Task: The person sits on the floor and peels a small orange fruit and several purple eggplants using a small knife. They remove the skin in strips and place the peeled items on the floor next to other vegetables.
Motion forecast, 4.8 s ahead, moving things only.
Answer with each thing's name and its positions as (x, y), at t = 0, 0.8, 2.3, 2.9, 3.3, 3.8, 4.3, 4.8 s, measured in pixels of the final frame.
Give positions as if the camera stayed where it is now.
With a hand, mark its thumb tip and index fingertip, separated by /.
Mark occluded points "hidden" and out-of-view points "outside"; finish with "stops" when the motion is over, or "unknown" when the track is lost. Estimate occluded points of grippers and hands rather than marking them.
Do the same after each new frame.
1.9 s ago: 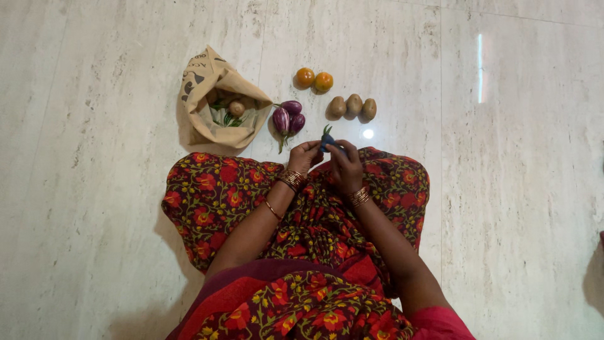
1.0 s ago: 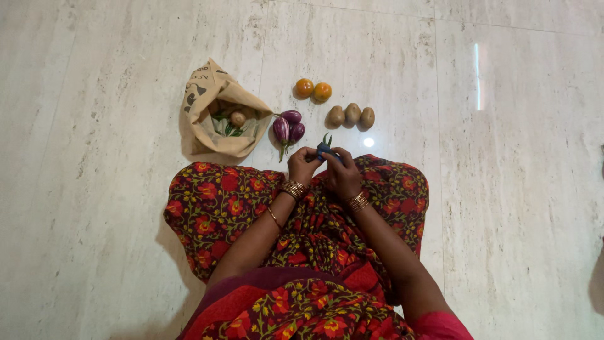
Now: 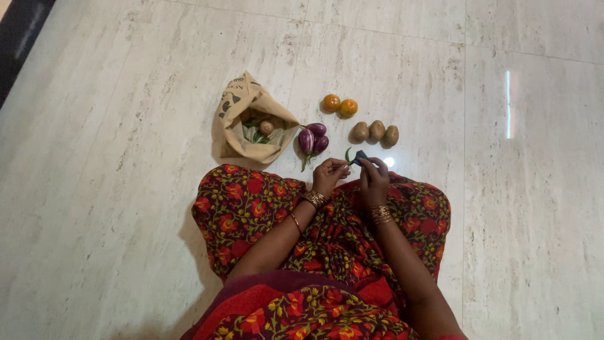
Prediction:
small blue cloth: (361, 157) (361, 158) (367, 157) (362, 158) (343, 161) (344, 158) (363, 154) (347, 159)
right hand: (364, 168)/(363, 159) (364, 170)/(363, 160) (371, 166)/(371, 156) (366, 169)/(365, 159) (351, 175)/(348, 164) (350, 172)/(348, 161) (365, 168)/(365, 158) (351, 174)/(348, 163)

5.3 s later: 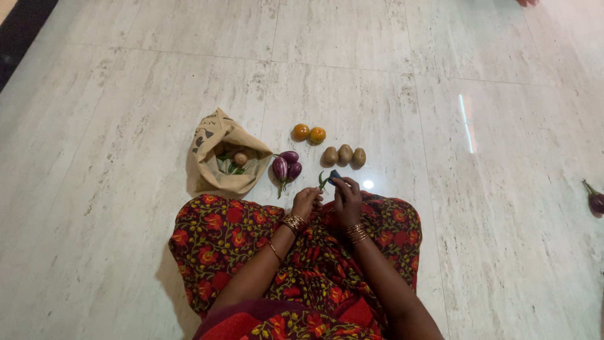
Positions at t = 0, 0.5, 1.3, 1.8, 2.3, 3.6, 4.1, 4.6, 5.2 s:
small blue cloth: (334, 177) (334, 176) (335, 173) (316, 185) (344, 173) (338, 179) (324, 180) (332, 177) (343, 178)
left hand: (317, 189)/(321, 194) (318, 190)/(322, 197) (318, 192)/(322, 198) (316, 192)/(314, 193) (319, 192)/(313, 192) (322, 192)/(317, 191) (320, 189)/(318, 187) (316, 189)/(312, 180) (320, 191)/(318, 186)
right hand: (338, 190)/(336, 180) (336, 185)/(336, 176) (339, 183)/(338, 173) (320, 198)/(315, 189) (345, 182)/(345, 173) (341, 186)/(340, 177) (328, 192)/(326, 182) (335, 190)/(334, 178) (345, 185)/(345, 175)

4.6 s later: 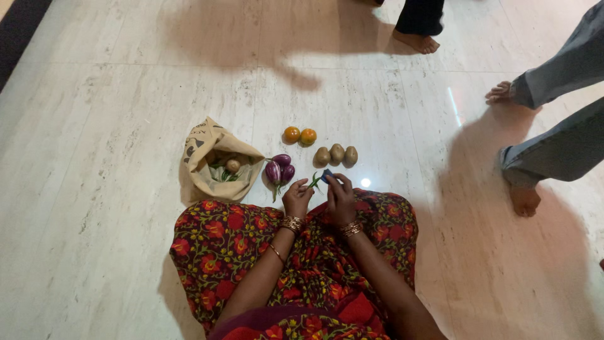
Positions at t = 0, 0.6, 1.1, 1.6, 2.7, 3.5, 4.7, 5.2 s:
small blue cloth: (327, 176) (338, 176) (316, 180) (316, 180) (331, 173) (339, 172) (314, 187) (334, 174)
left hand: (312, 188)/(307, 180) (315, 191)/(313, 185) (312, 188)/(311, 185) (306, 185)/(307, 184) (317, 190)/(316, 189) (316, 192)/(317, 190) (309, 191)/(314, 186) (311, 190)/(313, 186)
right hand: (330, 188)/(328, 176) (340, 183)/(339, 173) (323, 191)/(320, 181) (321, 193)/(318, 182) (335, 184)/(334, 173) (341, 181)/(341, 171) (320, 199)/(315, 188) (339, 184)/(337, 174)

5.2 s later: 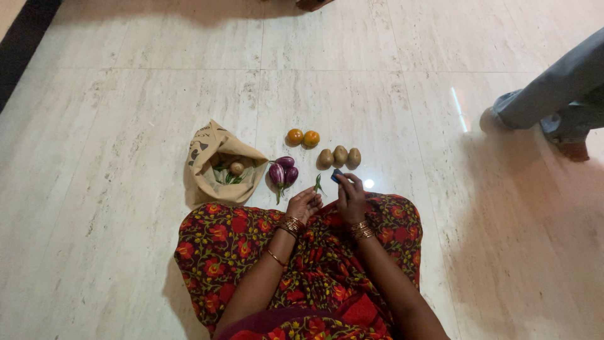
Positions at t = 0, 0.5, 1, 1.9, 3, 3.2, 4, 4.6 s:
small blue cloth: (336, 176) (320, 184) (314, 188) (315, 185) (337, 176) (323, 180) (319, 184) (337, 176)
right hand: (340, 186)/(339, 176) (326, 194)/(322, 184) (323, 197)/(318, 187) (322, 196)/(318, 184) (339, 183)/(338, 174) (328, 191)/(326, 181) (323, 195)/(321, 185) (340, 185)/(339, 175)

